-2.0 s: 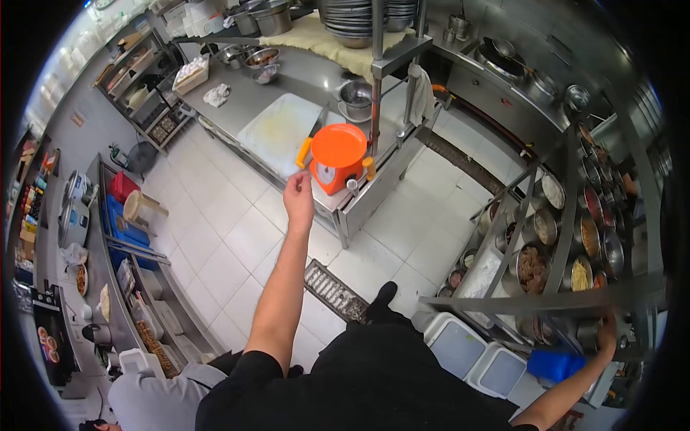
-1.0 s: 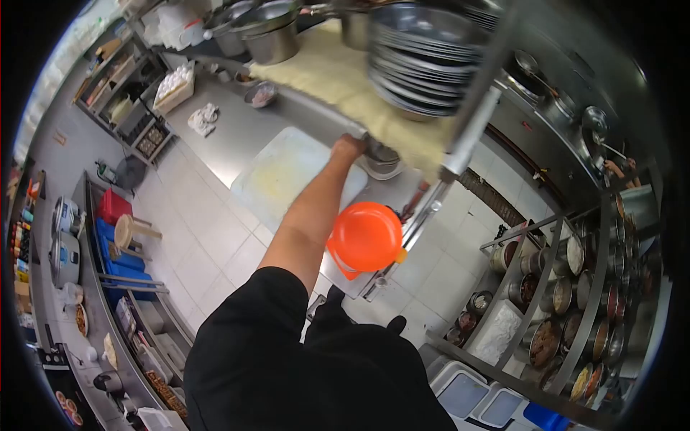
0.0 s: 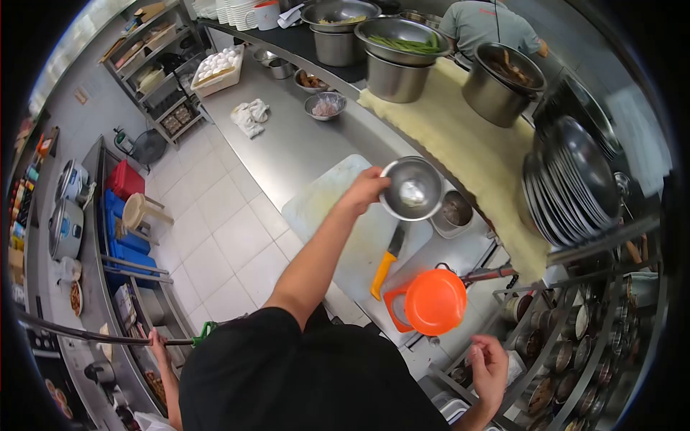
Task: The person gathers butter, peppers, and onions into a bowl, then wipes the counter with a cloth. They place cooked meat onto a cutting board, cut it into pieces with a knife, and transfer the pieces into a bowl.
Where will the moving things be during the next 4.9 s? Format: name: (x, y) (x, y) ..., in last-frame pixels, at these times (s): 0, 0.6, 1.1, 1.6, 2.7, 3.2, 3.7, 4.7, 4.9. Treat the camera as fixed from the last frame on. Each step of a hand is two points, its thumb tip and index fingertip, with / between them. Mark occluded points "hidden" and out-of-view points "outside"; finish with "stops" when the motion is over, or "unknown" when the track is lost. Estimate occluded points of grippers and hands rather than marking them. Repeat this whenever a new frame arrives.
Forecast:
small steel mixing bowl: (412, 189) (235, 137) (222, 141) (261, 124) (344, 218) (523, 421) (544, 403) outside outside
crumpled white cloth: (250, 116) (250, 116) (256, 128) (269, 138) hidden (326, 185) stops
left hand: (389, 182)/(387, 180) (228, 154)/(223, 160) (214, 159)/(211, 162) (256, 139)/(249, 141) (299, 178)/(301, 168) (528, 390)/(520, 387) (546, 385)/(546, 379) outside outside
right hand: (474, 348)/(474, 341) (269, 143)/(272, 131) (251, 140)/(251, 130) (262, 134)/(261, 124) (383, 309)/(398, 281) outside outside outside outside

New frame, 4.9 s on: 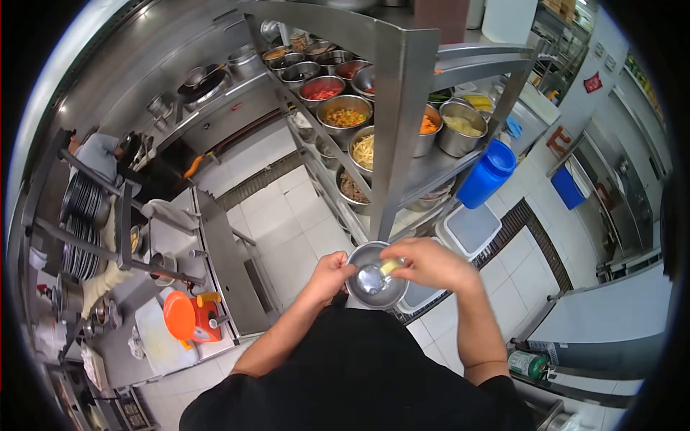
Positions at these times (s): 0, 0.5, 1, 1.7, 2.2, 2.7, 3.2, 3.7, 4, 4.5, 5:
small steel mixing bowl: (376, 276) (324, 232) (243, 159) (240, 151) (246, 144) (246, 146) (248, 141) (264, 113) (262, 119) (253, 138) (244, 148)
pale yellow butter pieces: (389, 266) (328, 234) (248, 159) (246, 149) (251, 143) (251, 145) (253, 140) (268, 112) (266, 119) (257, 139) (249, 150)
red pepper pieces: hidden hidden hidden hidden hidden (356, 76) (353, 60) (265, 106) (255, 124) (246, 144) (239, 154)
left hand: (357, 267)/(347, 270) (303, 230)/(291, 234) (227, 164)/(222, 164) (225, 153)/(220, 153) (232, 145)/(225, 146) (231, 147)/(224, 149) (234, 142)/(227, 144) (250, 114)/(242, 119) (248, 120)/(242, 123) (237, 139)/(230, 141) (229, 152)/(223, 152)
right hand: (398, 271)/(389, 256) (333, 254)/(327, 237) (268, 102)/(272, 92) (355, 79)/(356, 74) (360, 78)/(361, 75) (359, 80)/(357, 79) (352, 62)/(356, 63) (269, 84)/(271, 83) (303, 51)/(304, 50) (369, 63)/(371, 62) (377, 63)/(380, 61)

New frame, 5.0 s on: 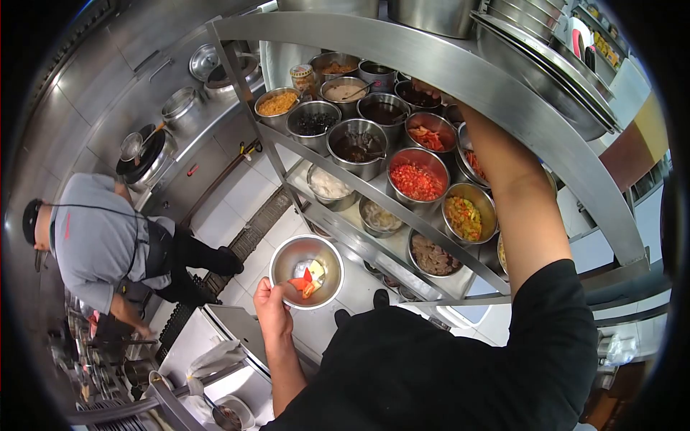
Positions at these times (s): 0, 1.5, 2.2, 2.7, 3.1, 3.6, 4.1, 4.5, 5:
small steel mixing bowl: (306, 272) (332, 255) (313, 256) (301, 258) (306, 256) (321, 252) (333, 234) (320, 248) (278, 277)
pale yellow butter pieces: (315, 273) (340, 251) (322, 253) (310, 255) (316, 254) (331, 251) (339, 232) (327, 246) (283, 274)
red pepper pieces: (302, 282) (326, 265) (306, 267) (297, 271) (301, 267) (315, 264) (326, 248) (316, 265) (280, 293)
dark dried chili peppers: hidden (328, 248) (319, 241) (304, 242) (310, 241) (325, 238) (334, 221) (332, 261) (292, 288)
red onion pieces: hidden hidden hidden hidden hidden hidden (341, 174) (312, 247) (270, 279)
left hand: (283, 283)/(276, 288) (306, 261)/(298, 269) (287, 268)/(278, 274) (278, 274)/(272, 277) (285, 268)/(277, 274) (296, 265)/(289, 268) (306, 244)/(299, 254) (296, 259)/(291, 264) (264, 290)/(260, 300)
right hand: (423, 105)/(423, 101) (326, 236)/(324, 233) (468, 96)/(468, 90) (462, 132)/(458, 124) (467, 120)/(463, 109) (469, 108)/(467, 98) (347, 195)/(335, 191) (319, 226)/(308, 221) (266, 271)/(261, 260)

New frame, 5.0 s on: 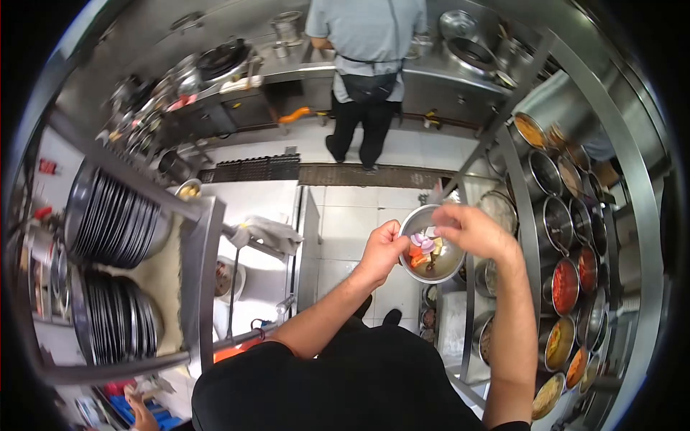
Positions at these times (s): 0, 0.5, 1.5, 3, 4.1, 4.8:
small steel mixing bowl: (431, 245) (363, 335) (297, 242) (256, 216) (258, 216) (253, 214)
pale yellow butter pieces: (438, 247) (370, 314) (315, 237) hidden hidden hidden
red pepper pieces: (418, 256) (360, 333) (306, 257) hidden hidden hidden
dark dried chili peppers: (431, 263) (373, 331) (321, 254) hidden hidden hidden
red onion pieces: (424, 239) (358, 303) (309, 239) hidden hidden hidden
left hand: (408, 240)/(398, 243) (343, 324)/(337, 329) (284, 263)/(281, 264) (250, 309)/(228, 321) (244, 307)/(225, 320) (244, 307)/(229, 320)
right hand: (438, 234)/(438, 220) (378, 279)/(367, 263) (317, 222)/(317, 225) (270, 211)/(276, 220) stops

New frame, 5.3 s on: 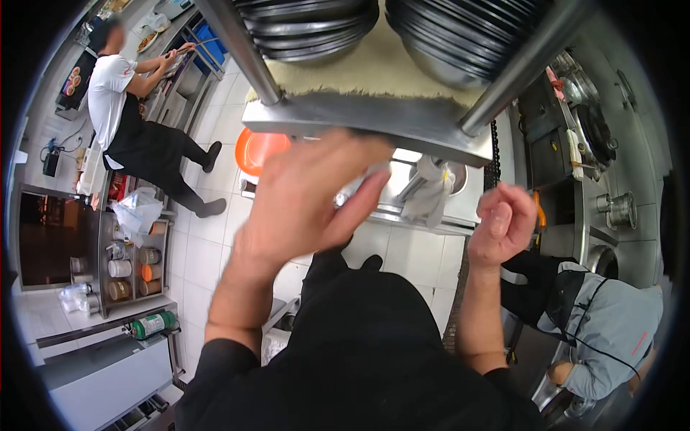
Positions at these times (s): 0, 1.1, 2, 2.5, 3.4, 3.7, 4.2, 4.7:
left hand: (374, 172)/(385, 153) (399, 81)/(389, 79) (408, 82)/(394, 77) (407, 88)/(402, 78) (407, 86)/(405, 77) (404, 85)/(398, 73) stops
right hand: (499, 205)/(501, 187) (398, 86)/(411, 92) (401, 86)/(411, 83) (410, 90)/(419, 86) (414, 92)/(425, 90) (402, 87)/(420, 87) stops

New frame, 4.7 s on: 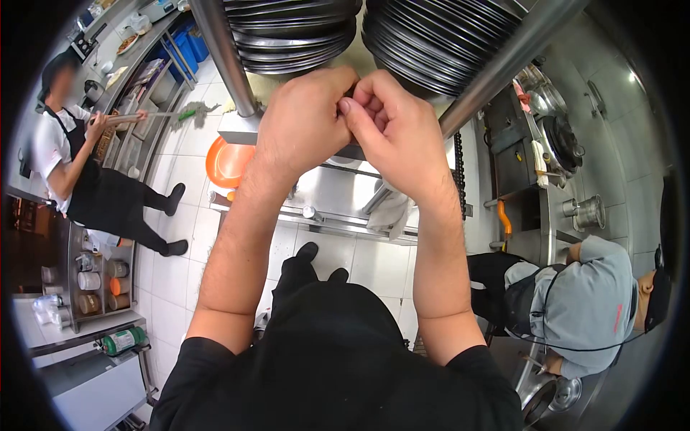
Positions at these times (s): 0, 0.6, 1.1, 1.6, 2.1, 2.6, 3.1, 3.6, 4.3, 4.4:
small steel mixing bowl: (416, 187) (416, 187) (416, 187) (416, 187) (416, 187) (416, 187) (416, 187) (416, 187) (429, 205) (434, 211)
left hand: (352, 107)/(344, 98) (350, 109)/(347, 98) (349, 105)/(343, 99) (348, 106)/(343, 98) (347, 105)/(342, 98) (350, 109)/(343, 98) (355, 103)/(349, 96) (357, 94)/(351, 91) (351, 98)/(342, 99) (352, 99)/(341, 102)

